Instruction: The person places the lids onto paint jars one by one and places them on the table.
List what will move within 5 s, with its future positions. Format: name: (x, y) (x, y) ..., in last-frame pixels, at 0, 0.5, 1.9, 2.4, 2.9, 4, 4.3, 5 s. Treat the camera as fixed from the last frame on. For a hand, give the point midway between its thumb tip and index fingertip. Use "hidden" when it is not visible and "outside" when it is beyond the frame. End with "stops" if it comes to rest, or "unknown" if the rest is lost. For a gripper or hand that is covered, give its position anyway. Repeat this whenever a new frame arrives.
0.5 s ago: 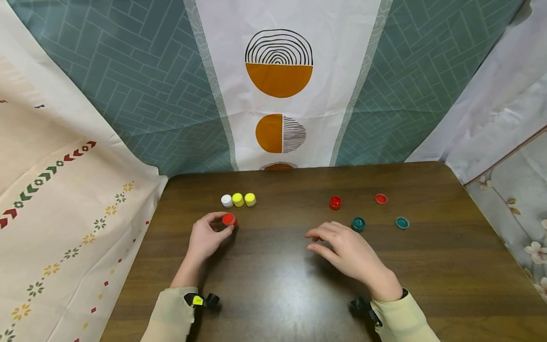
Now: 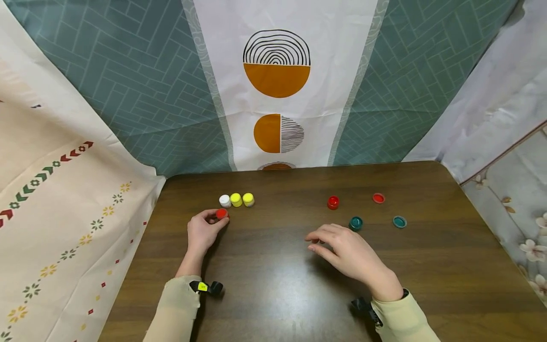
green paint jar: (356, 223) (356, 223) (356, 223) (353, 226) (324, 227) (277, 228) stops
green jar lid: (399, 221) (399, 221) (399, 221) (399, 221) (399, 221) (397, 222) (383, 222) (339, 222)
left hand: (220, 215) (219, 215) (354, 223) (353, 228) (324, 230) (275, 229) stops
right hand: (305, 246) (305, 246) (395, 223) (400, 221) (399, 219) (389, 219) (372, 213) (330, 220)

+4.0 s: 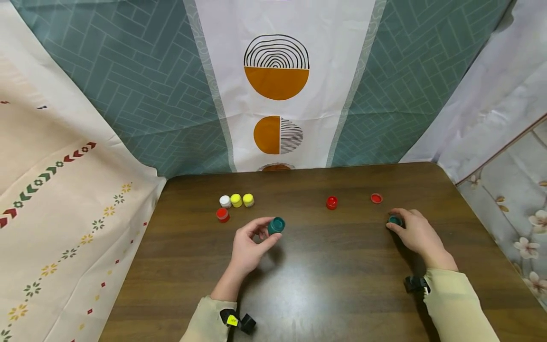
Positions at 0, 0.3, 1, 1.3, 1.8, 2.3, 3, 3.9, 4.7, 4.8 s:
green paint jar: (277, 226) (279, 227) (280, 228) (288, 233) (290, 236) (291, 238) (291, 241) stops
green jar lid: (394, 220) (380, 220) (337, 220) (320, 223) (307, 227) (300, 234) (299, 240) stops
left hand: (275, 228) (277, 230) (278, 231) (286, 236) (287, 239) (289, 241) (291, 244) stops
right hand: (386, 218) (369, 213) (329, 219) (312, 224) (299, 229) (294, 237) (295, 242) stops

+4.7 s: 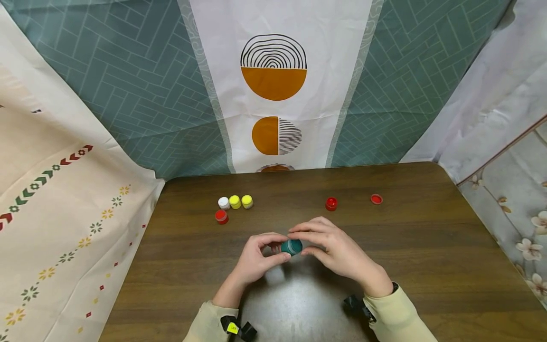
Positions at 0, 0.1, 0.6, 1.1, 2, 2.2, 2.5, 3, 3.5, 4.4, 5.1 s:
green paint jar: (288, 248) (287, 248) (289, 249) (286, 247) (289, 251) (289, 251) (286, 249) (286, 251) (288, 251) (287, 246) (250, 222)
green jar lid: (296, 246) (296, 247) (295, 246) (293, 245) (297, 248) (297, 248) (293, 247) (294, 249) (297, 247) (297, 242) (250, 217)
left hand: (288, 250) (288, 250) (289, 251) (286, 250) (289, 253) (289, 253) (286, 251) (286, 252) (290, 255) (290, 249) (250, 221)
right hand: (293, 246) (292, 248) (292, 251) (292, 248) (292, 254) (292, 252) (290, 250) (291, 253) (291, 253) (292, 247) (308, 232)

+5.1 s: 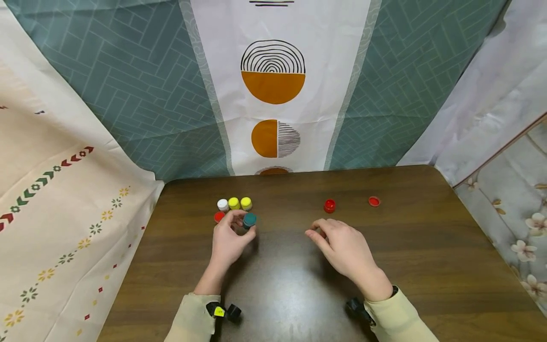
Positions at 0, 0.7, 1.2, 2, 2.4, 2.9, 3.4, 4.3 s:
green paint jar: (249, 223) (235, 218) stops
green jar lid: (250, 219) (235, 215) stops
red paint jar: (329, 206) (329, 206) (329, 206) (329, 206) (329, 206) (329, 204) (310, 201) (290, 216)
left hand: (249, 222) (234, 216) (234, 215) (296, 210) (324, 205) (329, 205) (311, 200) (289, 218)
right hand: (306, 233) (311, 236) (312, 237) (340, 225) (356, 218) (357, 219) (373, 205) (369, 203)

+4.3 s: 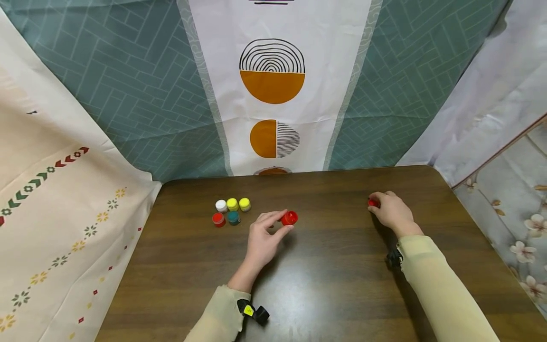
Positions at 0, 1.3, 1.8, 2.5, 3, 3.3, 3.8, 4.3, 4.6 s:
red paint jar: (290, 219) (295, 225) (296, 227) (297, 228) (299, 231) (296, 229) (297, 234) stops
red jar lid: (373, 202) (308, 218) (304, 224) (304, 226) (307, 229) (303, 226) (304, 232) stops
left hand: (288, 219) (295, 226) (297, 228) (298, 230) (299, 232) (297, 230) (298, 235) stops
right hand: (368, 204) (302, 219) (300, 225) (300, 227) (305, 234) (303, 224) (301, 234) (305, 233) (299, 234)

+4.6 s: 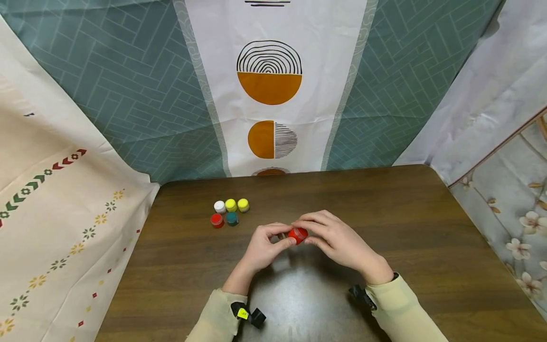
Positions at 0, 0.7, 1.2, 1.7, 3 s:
red paint jar: (293, 237) (293, 239) (293, 235) (292, 234) (241, 217)
red jar lid: (300, 234) (300, 237) (302, 232) (301, 230) (241, 213)
left hand: (295, 236) (294, 237) (297, 238) (297, 236) (241, 216)
right hand: (298, 234) (299, 239) (298, 234) (297, 233) (306, 224)

